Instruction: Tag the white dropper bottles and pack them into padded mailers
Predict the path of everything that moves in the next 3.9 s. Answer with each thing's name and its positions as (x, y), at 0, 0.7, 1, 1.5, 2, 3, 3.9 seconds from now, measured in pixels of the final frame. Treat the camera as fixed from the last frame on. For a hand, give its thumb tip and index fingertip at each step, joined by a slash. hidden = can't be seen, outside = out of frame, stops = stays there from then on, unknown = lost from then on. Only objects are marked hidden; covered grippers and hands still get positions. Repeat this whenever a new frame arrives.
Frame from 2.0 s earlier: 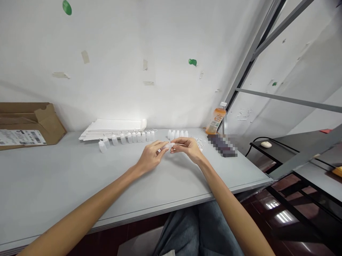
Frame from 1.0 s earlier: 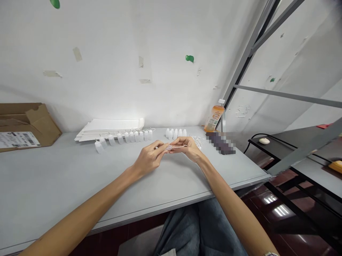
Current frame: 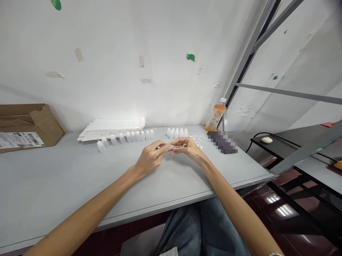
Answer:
small white dropper bottle: (168, 148) (166, 148) (167, 146) (167, 146) (166, 147) (166, 148) (161, 148)
thin white tag loop: (177, 147) (178, 154) (179, 154) (172, 148) hidden hidden (167, 150)
left hand: (164, 149)/(173, 145) (161, 151)/(174, 148) (169, 148)/(171, 141) (168, 147)/(171, 144) (165, 148)/(171, 146) (169, 149)/(171, 142) (167, 148)/(162, 150)
right hand: (173, 150)/(171, 146) (174, 148)/(171, 145) (174, 145)/(171, 141) (172, 146)/(168, 145) (172, 147)/(170, 145) (171, 146)/(167, 147) (203, 143)/(201, 145)

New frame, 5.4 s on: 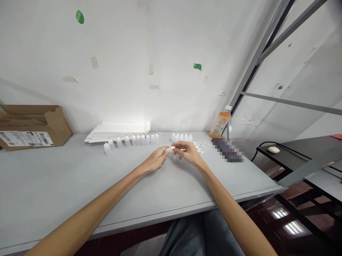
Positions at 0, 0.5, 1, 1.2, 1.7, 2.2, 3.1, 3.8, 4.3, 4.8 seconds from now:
right hand: (173, 149)/(171, 147) (172, 151)/(170, 149) (172, 147)/(175, 156) (172, 146)/(179, 158) (171, 150)/(173, 153) (172, 147)/(176, 157) (171, 150)/(175, 155) (171, 147)/(178, 160) stops

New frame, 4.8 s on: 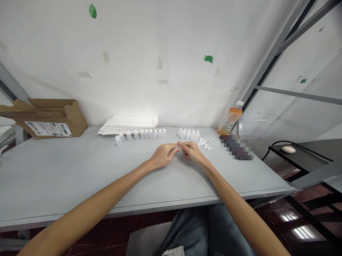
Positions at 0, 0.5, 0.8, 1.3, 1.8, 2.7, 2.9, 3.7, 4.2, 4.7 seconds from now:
small white dropper bottle: (175, 149) (174, 148) (174, 149) (171, 145) (171, 144) (174, 145) (174, 145) (172, 147) (154, 145) (126, 146)
thin white tag loop: hidden hidden hidden (183, 143) (179, 143) (178, 144) (178, 144) (175, 145) hidden hidden
small white dropper cap: (178, 146) (179, 145) (180, 147) (177, 143) (176, 143) (176, 144) (176, 145) (174, 145) (157, 143) hidden
left hand: (179, 148)/(177, 155) (178, 147)/(179, 151) (179, 149)/(180, 149) (176, 146)/(176, 145) (175, 147)/(174, 141) (176, 144)/(179, 147) (176, 144)/(179, 147) (175, 145)/(178, 148) (159, 147)/(157, 143) (131, 147)/(130, 144)
right hand: (178, 142)/(187, 153) (179, 143)/(184, 151) (180, 142)/(185, 151) (186, 138)/(186, 139) (183, 140)/(183, 141) (182, 140)/(181, 142) (181, 141)/(180, 143) (177, 143)/(176, 146) (186, 139)/(184, 136) (183, 144)/(181, 146)

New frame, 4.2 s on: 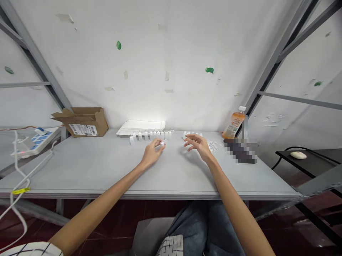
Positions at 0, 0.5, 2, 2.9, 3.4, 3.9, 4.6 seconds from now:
small white dropper bottle: (160, 144) (138, 145) (131, 145) (133, 143) (137, 139) stops
small white dropper cap: (162, 143) hidden hidden hidden (137, 136) stops
left hand: (165, 146)/(163, 143) (142, 146)/(141, 143) (139, 146)/(136, 149) (137, 145)/(136, 147) (160, 148)/(155, 153) (170, 144)/(165, 151) (170, 143)/(165, 151)
right hand: (187, 139)/(185, 137) (184, 144)/(182, 146) (179, 148)/(180, 151) (180, 148)/(181, 151) (195, 139)/(193, 138) (203, 135)/(202, 134) (207, 134)/(205, 132)

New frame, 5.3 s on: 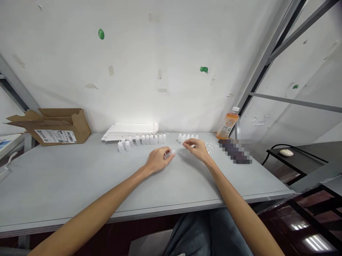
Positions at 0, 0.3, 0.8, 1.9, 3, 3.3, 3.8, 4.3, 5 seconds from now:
thin white tag loop: hidden hidden (210, 146) (215, 144) (176, 153) (176, 153) (175, 155) hidden hidden
right hand: (185, 144)/(184, 145) (214, 142)/(212, 139) (212, 149)/(211, 147) (215, 143)/(214, 141) (179, 152)/(175, 153) (176, 152)/(174, 153) (175, 156)/(173, 154) (176, 154)/(174, 152) (176, 152)/(175, 151)

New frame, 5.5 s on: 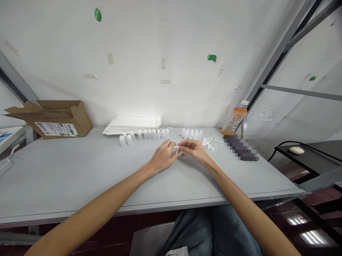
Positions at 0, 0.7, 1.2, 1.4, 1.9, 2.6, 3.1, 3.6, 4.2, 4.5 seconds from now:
small white dropper bottle: (175, 148) (177, 151) (178, 151) (178, 151) (180, 151) (185, 146) (182, 147) (183, 149) (185, 145) (182, 149)
thin white tag loop: hidden hidden hidden hidden (183, 149) (192, 145) (190, 146) (191, 147) (194, 146) (193, 151)
left hand: (177, 150)/(177, 149) (176, 153)/(178, 152) (175, 154)/(178, 154) (176, 153)/(180, 153) (176, 153)/(182, 153) (185, 148)/(187, 145) (182, 150)/(181, 150) (182, 152)/(182, 154) (184, 149)/(183, 150) (183, 151)/(181, 153)
right hand: (180, 148)/(178, 146) (179, 151)/(177, 146) (181, 152)/(180, 144) (181, 151)/(182, 145) (182, 151)/(182, 145) (187, 144)/(181, 145) (185, 144)/(181, 146) (188, 148)/(185, 148) (189, 143)/(186, 145) (187, 146)/(182, 147)

